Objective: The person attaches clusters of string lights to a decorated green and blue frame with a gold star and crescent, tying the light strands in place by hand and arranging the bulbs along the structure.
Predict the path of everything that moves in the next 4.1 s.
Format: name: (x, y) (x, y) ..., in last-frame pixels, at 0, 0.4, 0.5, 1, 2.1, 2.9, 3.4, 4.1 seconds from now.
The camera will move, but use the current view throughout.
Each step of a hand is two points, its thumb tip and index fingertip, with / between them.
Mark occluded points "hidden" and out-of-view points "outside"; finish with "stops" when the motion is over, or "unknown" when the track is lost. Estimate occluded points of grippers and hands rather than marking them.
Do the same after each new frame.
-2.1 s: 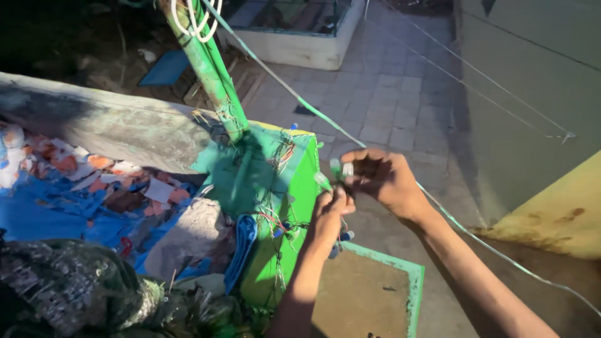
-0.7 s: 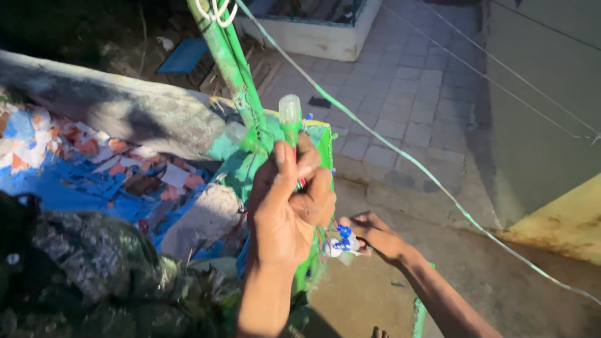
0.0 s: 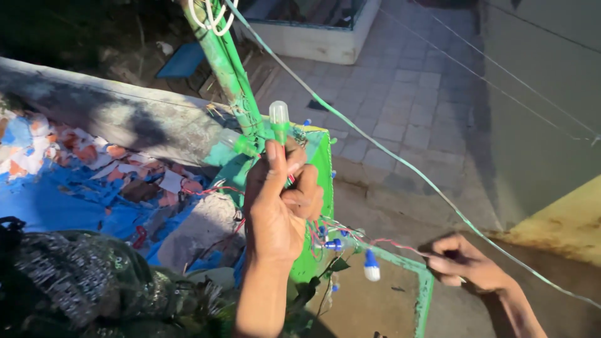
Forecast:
string lights with green and blue bulbs: (293, 183) (322, 189) (322, 189) (352, 197) (339, 182) (329, 145) (314, 155) (340, 210)
left hand: (269, 146)/(290, 174) (327, 168)/(324, 188) (323, 170)/(327, 187) (350, 190)/(360, 200) (343, 162)/(351, 183) (328, 113)/(344, 138) (310, 122)/(326, 144) (340, 194)/(344, 216)
right hand: (443, 260)/(444, 264) (379, 225)/(371, 214) (377, 218)/(367, 206) (355, 198)/(357, 191) (333, 229)/(334, 216) (321, 275)/(314, 274) (378, 249)/(371, 254) (360, 244)/(358, 256)

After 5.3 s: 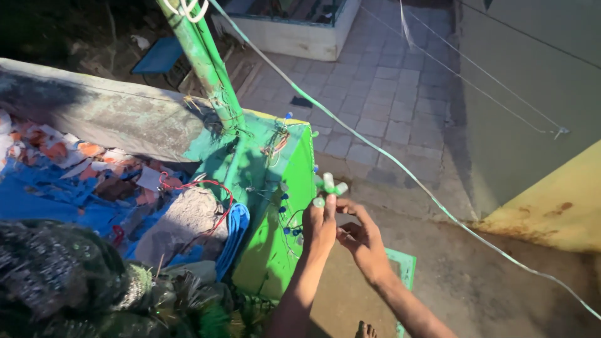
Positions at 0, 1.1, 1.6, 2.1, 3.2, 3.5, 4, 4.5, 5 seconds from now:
string lights with green and blue bulbs: (328, 205) (263, 167) (261, 170) (270, 176) (302, 195) (328, 211) (379, 220) (346, 218) (290, 282)
left hand: (332, 198)/(336, 197) (252, 151)/(268, 168) (250, 152)/(267, 163) (263, 155)/(274, 172) (301, 173)/(311, 192) (331, 201)/(336, 213) (303, 255)/(288, 246) (309, 277)/(304, 272) (316, 277)/(302, 256)
right hand: (339, 235)/(342, 211) (274, 249)/(277, 237) (270, 249)/(265, 235) (314, 248)/(306, 244) (331, 253)/(327, 257) (331, 236)/(330, 209) (376, 214)/(374, 222) (343, 214)/(345, 221) (322, 304)/(315, 291)

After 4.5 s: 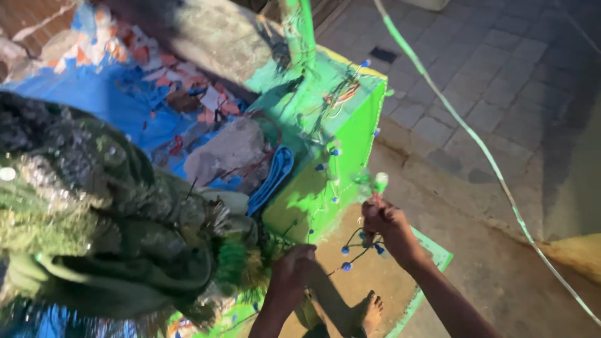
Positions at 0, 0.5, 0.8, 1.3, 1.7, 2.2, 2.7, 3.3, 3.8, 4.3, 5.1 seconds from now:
string lights with green and blue bulbs: (372, 214) (286, 258) (254, 257) (134, 250) (67, 267) (178, 217) (132, 266) (144, 273) outside outside (173, 272)
left hand: (309, 255)/(308, 247) (309, 271)/(304, 242) (260, 259)/(276, 250) (137, 240)/(166, 259) (55, 257)/(105, 274) outside/(39, 322) outside (13, 323)/outside outside outside (146, 294)/(166, 301)
right hand: (370, 209)/(369, 216) (312, 288)/(310, 273) (277, 279)/(273, 259) (225, 288)/(235, 264) (242, 295)/(246, 278) (219, 297)/(224, 285) outside outside outside outside outside

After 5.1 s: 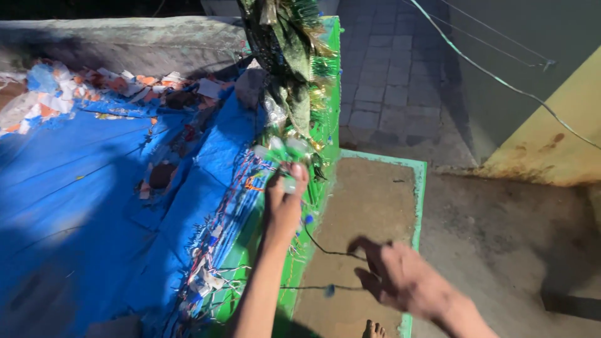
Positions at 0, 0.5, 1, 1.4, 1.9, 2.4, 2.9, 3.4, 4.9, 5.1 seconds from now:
string lights with green and blue bulbs: (291, 178) (337, 201) (325, 198) (315, 194) (247, 160) (192, 171) (225, 227) (257, 253) (251, 286) (245, 274)
left hand: (299, 167)/(304, 183) (340, 199)/(348, 191) (335, 189)/(343, 178) (313, 177)/(323, 186) (245, 136)/(268, 142) (155, 156)/(193, 167) (220, 219)/(243, 208) (271, 254)/(277, 236) (251, 272)/(238, 277) (248, 256)/(235, 268)
right hand: (371, 281)/(374, 258) (357, 200)/(350, 186) (337, 186)/(333, 179) (337, 214)/(327, 174) (298, 278)/(292, 271) (253, 303)/(248, 298) (278, 322)/(280, 315) (304, 305)/(298, 307) (244, 269)/(232, 263) (246, 251)/(241, 249)

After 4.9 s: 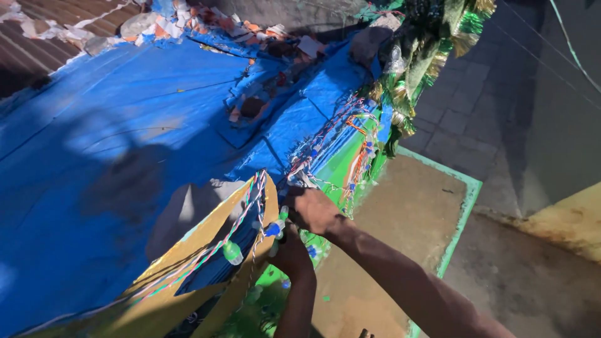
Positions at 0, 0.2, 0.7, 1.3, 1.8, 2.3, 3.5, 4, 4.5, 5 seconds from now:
string lights with green and blue bulbs: (289, 233) (285, 222) (282, 213) (284, 219) (283, 221) (277, 213) (261, 221) (259, 218) (258, 217) (253, 213)
left hand: (291, 223)/(277, 224) (291, 209)/(275, 216) (265, 200)/(255, 201) (269, 199)/(258, 196) (275, 213)/(265, 205) (274, 205)/(264, 198) (262, 206)/(252, 198) (262, 206)/(262, 203) (263, 205)/(252, 201) (256, 202)/(238, 206)
right hand: (293, 213)/(284, 204) (295, 200)/(291, 198) (291, 196)/(288, 190) (291, 205)/(281, 195) (294, 198)/(284, 194) (288, 190)/(288, 191) (285, 211)/(276, 198) (285, 205)/(276, 194) (277, 209)/(267, 198) (273, 217)/(272, 201)

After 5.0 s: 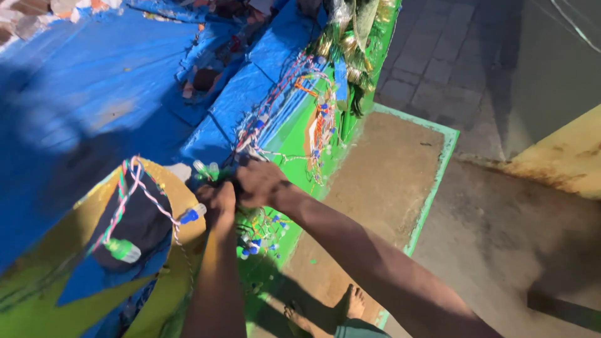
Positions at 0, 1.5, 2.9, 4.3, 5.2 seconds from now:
string lights with green and blue bulbs: (224, 195) (233, 209) (242, 217) (285, 173) (369, 40)
left hand: (229, 183)/(210, 189) (233, 194)/(231, 196) (234, 211)/(237, 210) (306, 164)/(297, 179) outside
right hand: (241, 197)/(238, 180) (254, 189)/(260, 186) (240, 203)/(235, 166) (357, 158)/(352, 154) (366, 230)/(364, 240)

